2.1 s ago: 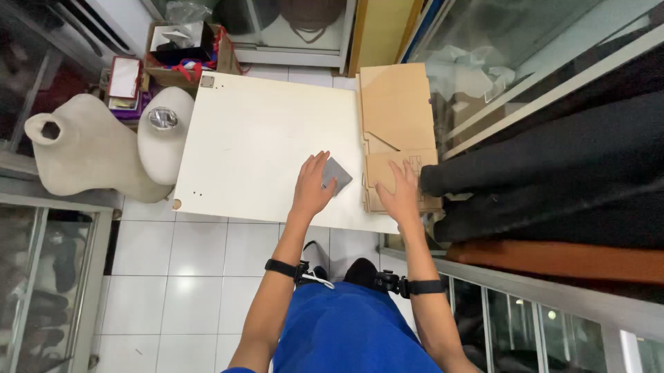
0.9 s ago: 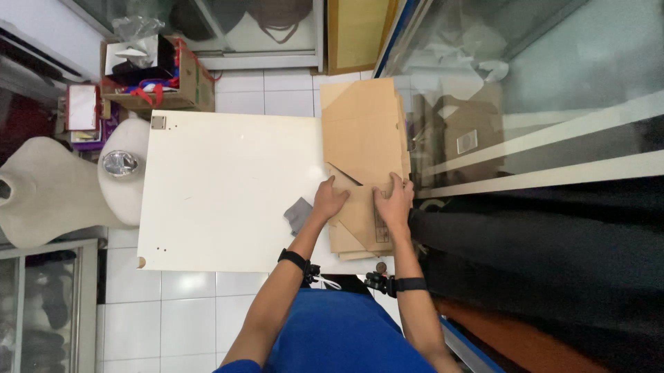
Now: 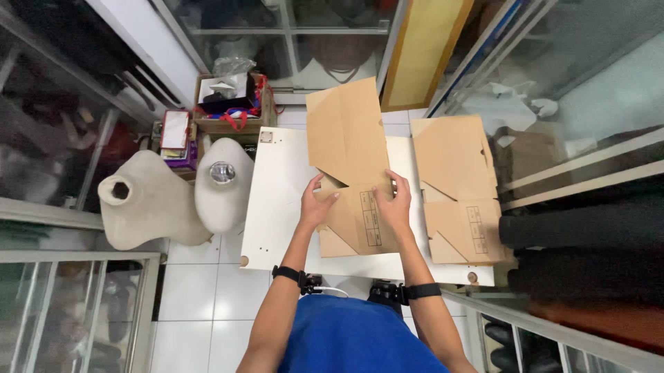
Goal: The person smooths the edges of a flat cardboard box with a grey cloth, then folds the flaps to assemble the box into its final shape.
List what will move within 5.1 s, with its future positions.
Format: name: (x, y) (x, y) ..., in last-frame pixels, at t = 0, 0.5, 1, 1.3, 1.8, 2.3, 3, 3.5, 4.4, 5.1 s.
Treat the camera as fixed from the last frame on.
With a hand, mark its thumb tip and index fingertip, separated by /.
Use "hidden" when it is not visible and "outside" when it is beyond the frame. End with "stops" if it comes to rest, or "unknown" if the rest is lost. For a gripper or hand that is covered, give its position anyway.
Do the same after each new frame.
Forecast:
grey cloth: (384, 228) (384, 228) (384, 228) (384, 228) (391, 233) (397, 230) (339, 187) (337, 178) (340, 146) (345, 174)
flat cardboard box: (351, 169) (315, 185) (314, 200) (318, 198) (317, 198) (321, 185) stops
left hand: (338, 195)/(322, 174) (297, 209)/(280, 193) (278, 216)/(264, 201) (282, 216)/(271, 194) (309, 253)/(300, 210) (306, 251)/(303, 207) (318, 200)/(309, 178) (319, 178)/(314, 162) (318, 173)/(313, 158) (323, 176)/(316, 159)
right hand: (374, 189)/(386, 171) (349, 202)/(356, 186) (334, 225)/(357, 210) (344, 227)/(359, 213) (383, 245)/(395, 228) (391, 237)/(407, 229) (337, 198)/(341, 185) (330, 180)/(336, 163) (332, 149)/(331, 137) (341, 173)/(350, 158)

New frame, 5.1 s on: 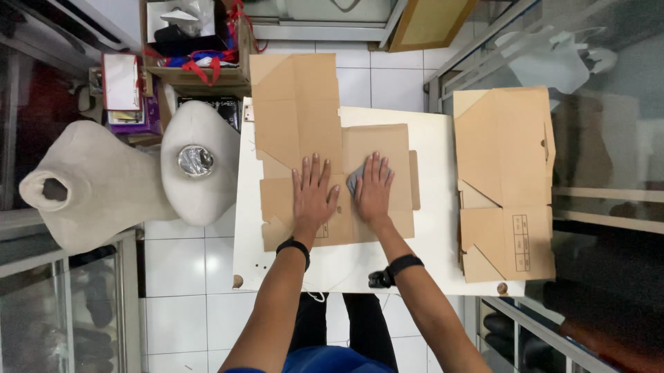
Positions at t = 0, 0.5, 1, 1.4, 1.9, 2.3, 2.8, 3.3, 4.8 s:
grey cloth: (365, 180) (377, 144) (378, 198) (364, 191) (361, 138) (363, 158) (360, 130) (359, 166) (357, 140)
right hand: (359, 178)/(371, 157) (372, 142)/(385, 121) (374, 196)/(384, 174) (357, 188)/(367, 166) (348, 140)/(356, 117) (350, 165)/(360, 139) (341, 140)/(344, 123) (350, 176)/(349, 158) (347, 146)/(345, 136)

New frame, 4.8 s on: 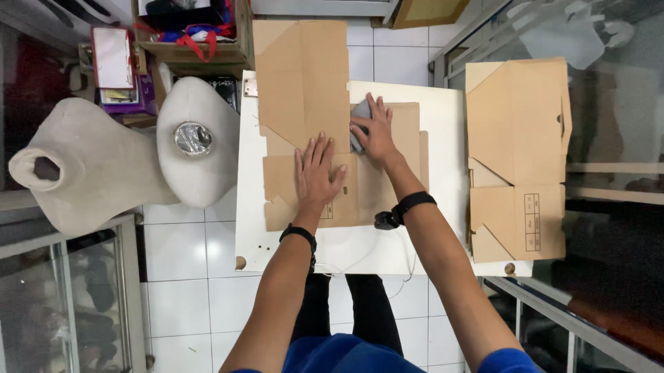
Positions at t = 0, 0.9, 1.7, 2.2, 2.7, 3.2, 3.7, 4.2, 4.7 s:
grey cloth: (361, 121) (363, 155) (370, 174) (366, 201) (402, 190) (411, 177) (414, 120) (402, 195) (342, 157)
flat cardboard box: (328, 140) (331, 156) (334, 127) (335, 122) stops
left hand: (344, 168)/(331, 139) (358, 151)/(321, 105) (347, 153)/(332, 126) (342, 171)/(335, 146) (365, 167)/(342, 138) (361, 168)/(344, 140) (355, 166)/(338, 139) (339, 171)/(324, 150) (306, 209)/(275, 160)
right hand: (351, 129)/(348, 118) (350, 174)/(352, 153) (357, 190)/(358, 167) (362, 203)/(369, 188) (410, 189)/(422, 182) (389, 160)/(408, 140) (386, 102)/(405, 80) (394, 201)/(406, 173) (339, 158)/(342, 135)

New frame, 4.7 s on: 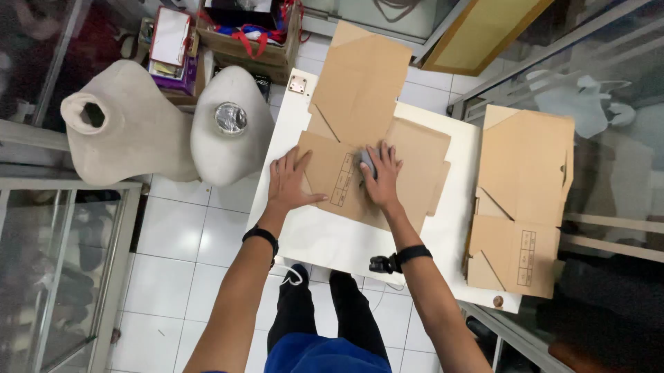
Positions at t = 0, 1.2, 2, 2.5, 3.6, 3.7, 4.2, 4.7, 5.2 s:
grey cloth: (368, 163) (345, 176) (340, 139) (321, 150) (326, 157) (320, 136) (310, 169) (314, 198) (345, 164)
flat cardboard box: (364, 135) (364, 135) (364, 135) (364, 135) (364, 135) (364, 135) (359, 130) (364, 133) (354, 181)
left hand: (327, 201)/(308, 152) (314, 169)/(305, 144) (316, 202)/(300, 141) (314, 204)/(299, 142) (329, 178)/(335, 151) (328, 154)/(325, 124) (320, 189)/(314, 158) (316, 214)/(324, 197) (351, 183)/(354, 164)
right hand: (366, 163)/(372, 143) (349, 167)/(363, 152) (326, 146)/(332, 127) (310, 161)/(316, 138) (348, 180)/(364, 160) (348, 180)/(364, 160) (344, 183)/(355, 160) (344, 187)/(356, 164) (339, 238)/(351, 213)

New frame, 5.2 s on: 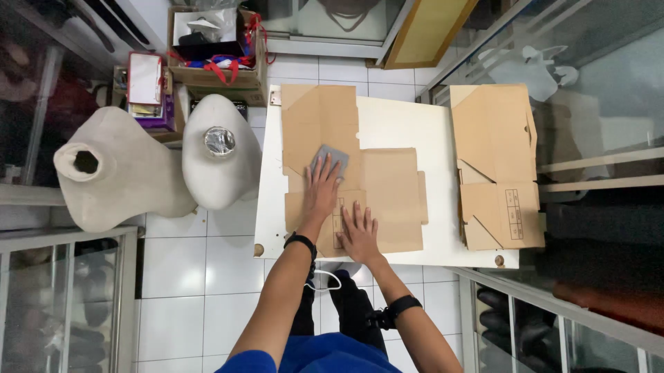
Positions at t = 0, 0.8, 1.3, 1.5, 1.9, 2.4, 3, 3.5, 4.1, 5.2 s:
grey cloth: (330, 163) (337, 185) (331, 187) (334, 191) (334, 190) (335, 190) (322, 166) (323, 167) (355, 176) (327, 105)
flat cardboard box: (341, 178) (334, 179) (340, 187) (341, 192) (341, 193) (341, 191) (337, 192) (340, 192) (344, 189) (352, 189)
left hand: (339, 179)/(338, 161) (338, 201)/(331, 172) (334, 202)/(321, 173) (334, 207)/(324, 176) (333, 207)/(326, 177) (333, 206)/(325, 177) (327, 180)/(313, 156) (327, 180)/(315, 157) (362, 191)/(364, 166) (333, 110)/(325, 91)
right hand: (338, 234)/(345, 208) (343, 147)/(347, 134) (349, 174)/(348, 164) (354, 184)/(355, 174) (361, 137)/(356, 136) (355, 138)/(355, 130) (352, 150)/(358, 136) (358, 147)/(364, 138) (369, 183)/(371, 154) (364, 173)/(368, 154)

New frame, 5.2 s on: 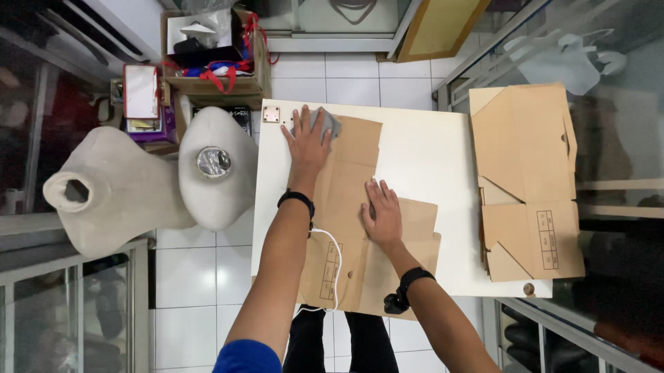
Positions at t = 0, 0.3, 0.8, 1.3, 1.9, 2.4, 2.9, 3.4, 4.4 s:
grey cloth: (323, 125) (308, 160) (352, 222) (297, 183) (358, 200) (344, 160) (342, 138) (300, 134) (362, 131)
left hand: (329, 131)/(320, 109) (315, 168)/(304, 146) (358, 236)/(357, 210) (305, 191)/(292, 169) (362, 214)/(364, 188) (354, 170)/(345, 144) (353, 149)/(341, 122) (309, 144)/(297, 118) (367, 141)/(365, 118)
right hand: (365, 205)/(369, 182) (364, 205)/(367, 183) (367, 205)/(368, 183) (369, 204)/(371, 183) (372, 212)/(377, 181) (362, 178)/(380, 156) (356, 158)/(373, 134) (355, 156)/(372, 133) (345, 168)/(372, 139)

